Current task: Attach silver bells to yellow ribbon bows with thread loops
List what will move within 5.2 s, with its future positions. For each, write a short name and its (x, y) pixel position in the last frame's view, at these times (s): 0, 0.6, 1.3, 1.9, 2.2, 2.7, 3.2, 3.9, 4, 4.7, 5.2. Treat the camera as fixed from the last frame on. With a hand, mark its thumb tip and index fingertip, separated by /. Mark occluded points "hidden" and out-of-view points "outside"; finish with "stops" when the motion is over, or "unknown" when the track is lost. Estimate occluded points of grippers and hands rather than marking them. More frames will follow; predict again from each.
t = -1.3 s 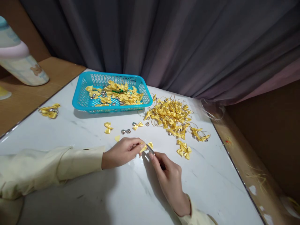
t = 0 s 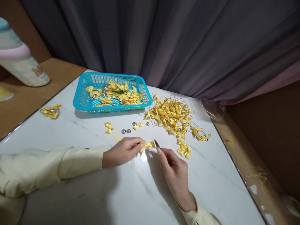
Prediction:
yellow ribbon bow with silver bell: (148, 146) (148, 147) (148, 158) (150, 143) (150, 144) (152, 150) (153, 139) (150, 134) (151, 135) (150, 135) (152, 141)
pink thread snips: (161, 153) (156, 155) (177, 155) (190, 165) (192, 170) stops
thin gold thread: hidden hidden hidden (164, 172) (164, 172) (155, 161) (149, 159) (149, 169) (149, 172) (143, 181) (140, 174)
left hand: (145, 144)/(142, 153) (147, 145)/(142, 154) (148, 154)/(140, 162) (148, 143)/(143, 150) (150, 143)/(144, 148) (150, 149)/(145, 155) (150, 142)/(151, 144) (148, 138)/(143, 140) (148, 138)/(143, 140) (147, 139)/(143, 140) (151, 140)/(147, 144)
right hand: (159, 151)/(157, 155) (153, 154)/(151, 159) (172, 152)/(174, 161) (185, 165)/(190, 167) (160, 170)/(162, 168) (160, 159)/(161, 165) (152, 160)/(155, 163) (154, 184)/(154, 186) (154, 189)/(154, 193) (146, 212)/outside (141, 164)/(147, 147)

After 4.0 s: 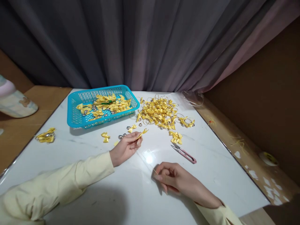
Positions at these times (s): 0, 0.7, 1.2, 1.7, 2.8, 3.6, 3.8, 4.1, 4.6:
yellow ribbon bow with silver bell: (143, 133) (142, 133) (145, 137) (145, 138) (144, 137) (145, 139) (145, 139) (146, 142) (147, 144)
thin gold thread: (150, 165) (146, 174) (142, 168) (148, 165) (151, 164) (151, 164) (154, 164) (153, 155) (154, 157)
left hand: (141, 136)/(138, 138) (141, 137)/(138, 139) (143, 137)/(141, 141) (143, 138)/(142, 142) (143, 136)/(140, 141) (144, 137)/(141, 143) (144, 137)/(142, 143) (145, 139)/(143, 145) (147, 141)/(144, 149)
right hand: (154, 175)/(156, 179) (152, 195)/(166, 208) (139, 158)/(142, 144) (135, 149)/(137, 150) (134, 154)/(135, 152) (137, 147)/(139, 151) (142, 145)/(142, 150) (153, 141)/(153, 143) (151, 142)/(148, 147)

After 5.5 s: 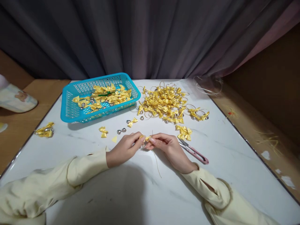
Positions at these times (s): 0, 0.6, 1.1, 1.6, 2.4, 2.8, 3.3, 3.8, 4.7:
right hand: (151, 139)/(147, 141) (150, 140)/(148, 143) (151, 138)/(150, 144) (153, 137)/(151, 142) (148, 143)/(145, 145) (149, 139)/(149, 148) stops

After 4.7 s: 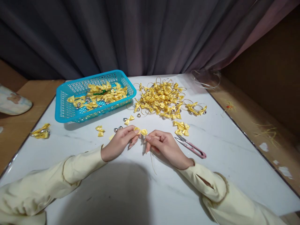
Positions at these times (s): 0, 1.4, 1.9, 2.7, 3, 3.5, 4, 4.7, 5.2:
left hand: (139, 129)/(135, 140) (140, 129)/(135, 140) (139, 129)/(134, 140) (141, 132)/(138, 140) (140, 133)/(139, 139) (141, 133)/(140, 139) (141, 132)/(139, 139) (143, 135)/(137, 144) (142, 134)/(142, 139)

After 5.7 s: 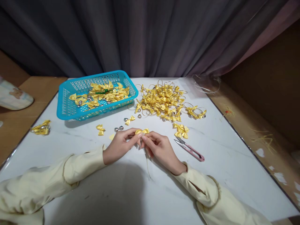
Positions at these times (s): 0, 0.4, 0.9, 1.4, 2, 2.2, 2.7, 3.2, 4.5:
thin gold thread: (147, 157) (146, 158) (147, 160) (152, 161) stops
left hand: (142, 134)/(142, 141) (142, 133)/(141, 141) (140, 132)/(140, 138) (141, 133)/(140, 141) (142, 133)/(139, 142) (143, 133)/(138, 142) (142, 133)/(137, 141) (144, 134)/(136, 143) (143, 134)/(138, 144)
right hand: (142, 136)/(142, 144) (143, 135)/(141, 142) (143, 137)/(140, 146) (145, 138)/(146, 147) (145, 140)/(146, 148) (145, 139)/(147, 149) (144, 139)/(146, 149) (144, 140)/(145, 151) (143, 137)/(144, 149)

